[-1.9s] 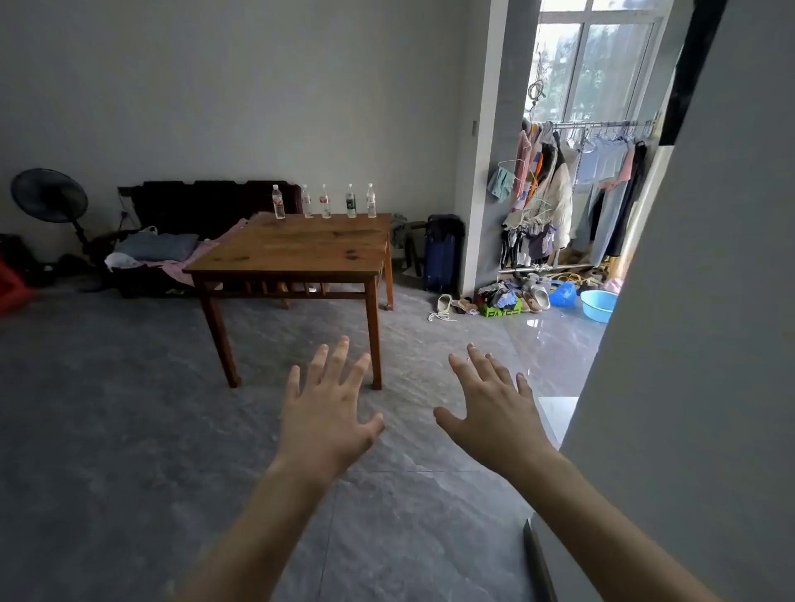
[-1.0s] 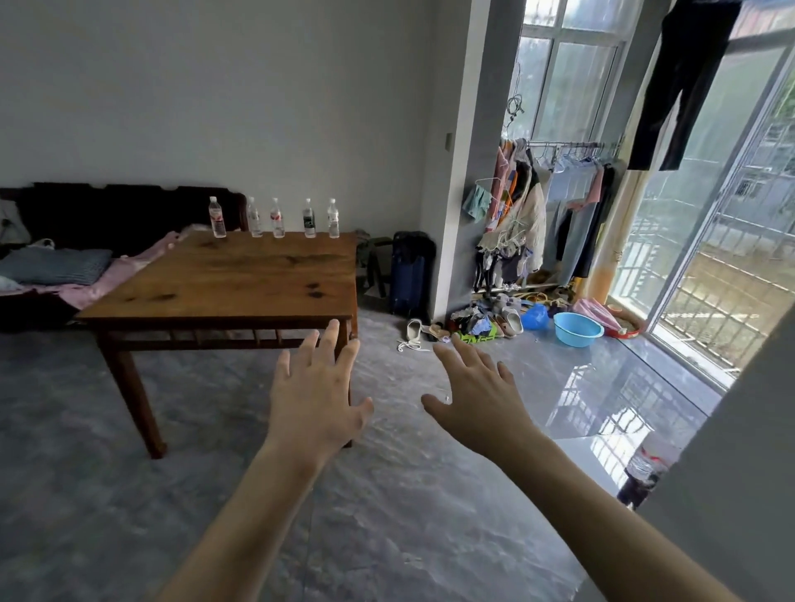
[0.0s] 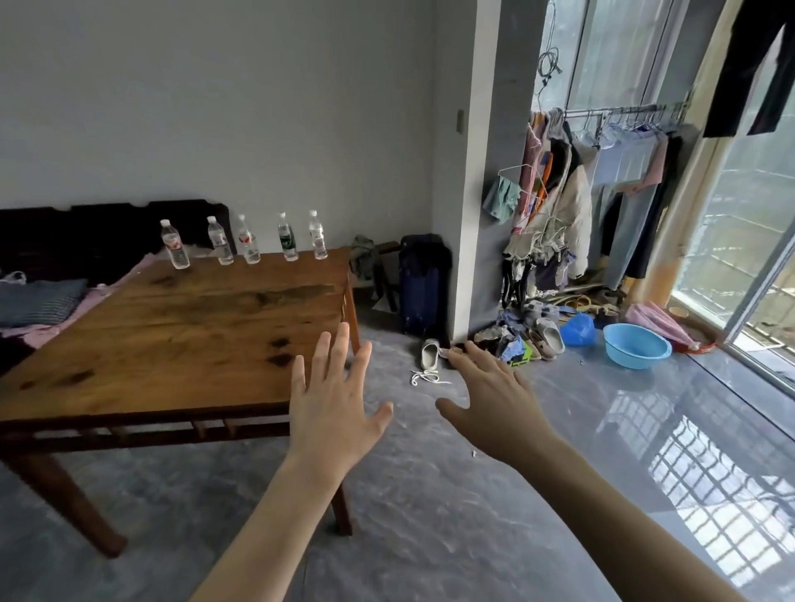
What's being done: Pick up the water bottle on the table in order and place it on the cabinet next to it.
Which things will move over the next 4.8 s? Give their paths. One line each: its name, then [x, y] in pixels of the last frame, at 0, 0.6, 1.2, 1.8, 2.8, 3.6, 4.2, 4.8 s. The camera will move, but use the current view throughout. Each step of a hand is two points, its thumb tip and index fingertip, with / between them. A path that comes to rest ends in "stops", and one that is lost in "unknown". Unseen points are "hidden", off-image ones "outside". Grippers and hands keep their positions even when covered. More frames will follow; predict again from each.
water bottle with red and white label: [317, 236] [317, 236] [317, 236] [317, 236] [317, 236] [317, 236] [316, 235] [328, 202]
left hand: [396, 391]/[367, 328] [379, 272]/[365, 237] [405, 226]/[394, 204] [394, 219]/[386, 204] [359, 219]/[349, 210] [334, 235]/[327, 238] [323, 225]/[308, 226] [334, 193]/[322, 189]
right hand: [436, 398]/[446, 346] [410, 269]/[420, 245] [430, 217]/[435, 202] [412, 208]/[414, 198] [353, 203]/[353, 204] [331, 234]/[326, 235] [333, 237]/[328, 240] [336, 215]/[334, 224]

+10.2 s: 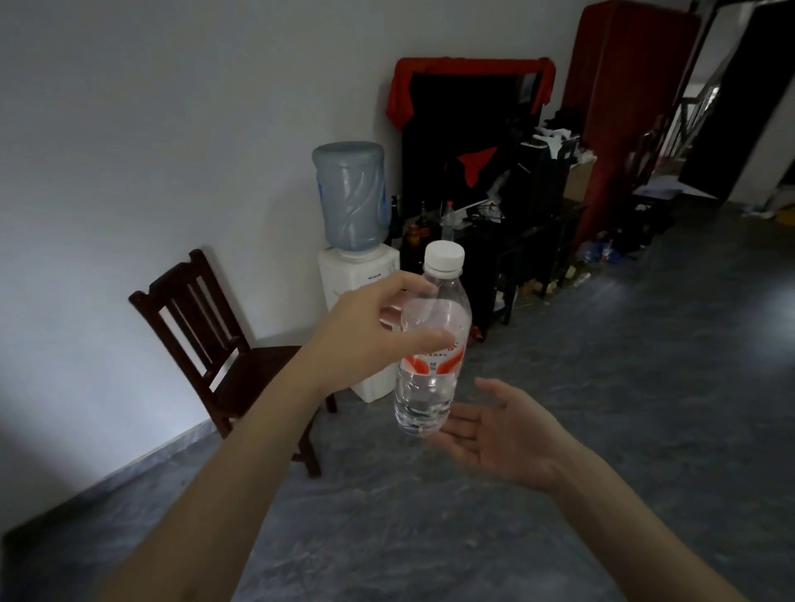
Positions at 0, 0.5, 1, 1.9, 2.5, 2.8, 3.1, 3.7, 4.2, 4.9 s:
water bottle with red and white label: [432, 344] [467, 286] [467, 230] [483, 209] [454, 208] [440, 205] [440, 221] [461, 240] stops
left hand: [452, 339]/[440, 292] [487, 259]/[479, 235] [476, 201]/[473, 185] [495, 179]/[490, 169] [465, 181]/[459, 171] [450, 178]/[442, 170] [449, 193]/[440, 188] [470, 214]/[460, 212] [472, 219]/[462, 218] [465, 219]/[452, 214]
right hand: [469, 382]/[427, 414] [497, 305]/[465, 329] [484, 233]/[460, 255] [494, 208]/[480, 224] [468, 205]/[459, 217] [452, 203]/[445, 214] [450, 215]/[444, 225] [469, 232]/[464, 238] [469, 237]/[466, 242] [466, 205]/[464, 212]

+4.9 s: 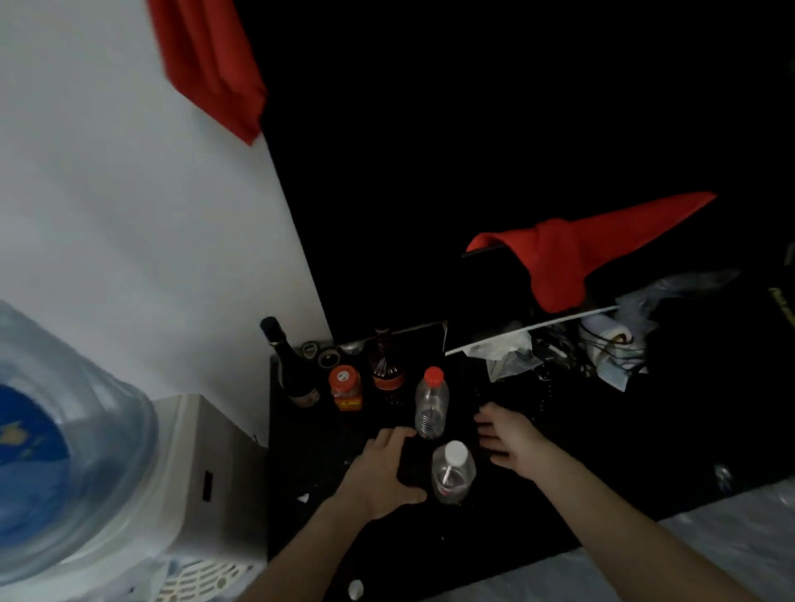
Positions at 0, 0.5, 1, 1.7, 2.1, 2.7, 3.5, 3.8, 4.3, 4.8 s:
left hand: [426, 499]/[415, 431] [140, 566]/[94, 490] unknown
right hand: [480, 409]/[469, 421] [187, 487]/[220, 397] unknown

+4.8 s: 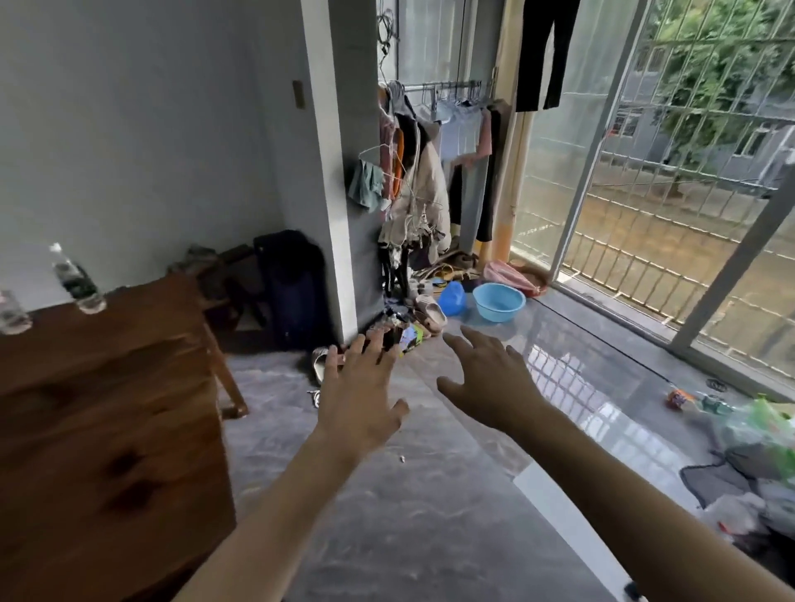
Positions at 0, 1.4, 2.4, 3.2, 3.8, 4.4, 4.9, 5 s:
water bottle with green label: [78, 281] [78, 281] [78, 281] [78, 281] [69, 276] [72, 270] [75, 230] [83, 225]
left hand: [407, 392]/[395, 334] [306, 243]/[284, 225] [182, 253]/[150, 248] [108, 274]/[72, 278] [86, 265]/[45, 270] [84, 258]/[52, 260] [87, 219]/[58, 217] [96, 213]/[67, 211]
right hand: [435, 377]/[444, 332] [320, 232]/[313, 218] [183, 241]/[173, 240] [110, 266]/[95, 269] [112, 280]/[97, 283] [111, 278]/[106, 285] [104, 249]/[106, 266] [107, 243]/[111, 262]

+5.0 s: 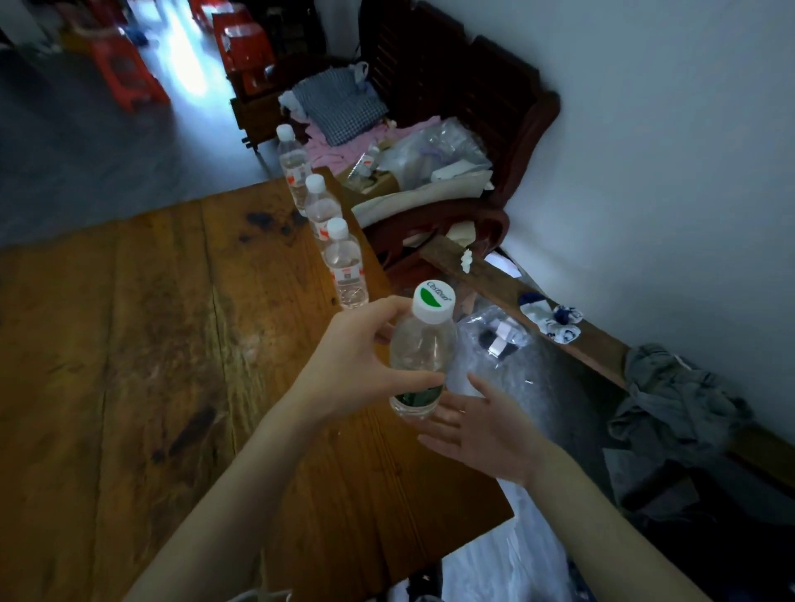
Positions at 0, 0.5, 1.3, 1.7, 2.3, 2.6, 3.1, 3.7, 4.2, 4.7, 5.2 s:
water bottle with green label: [422, 353] [594, 501] hidden hidden hidden hidden hidden hidden hidden hidden hidden
left hand: [442, 376]/[431, 312] [610, 576]/[621, 474] unknown
right hand: [464, 374]/[425, 398] [629, 546]/[557, 519] unknown

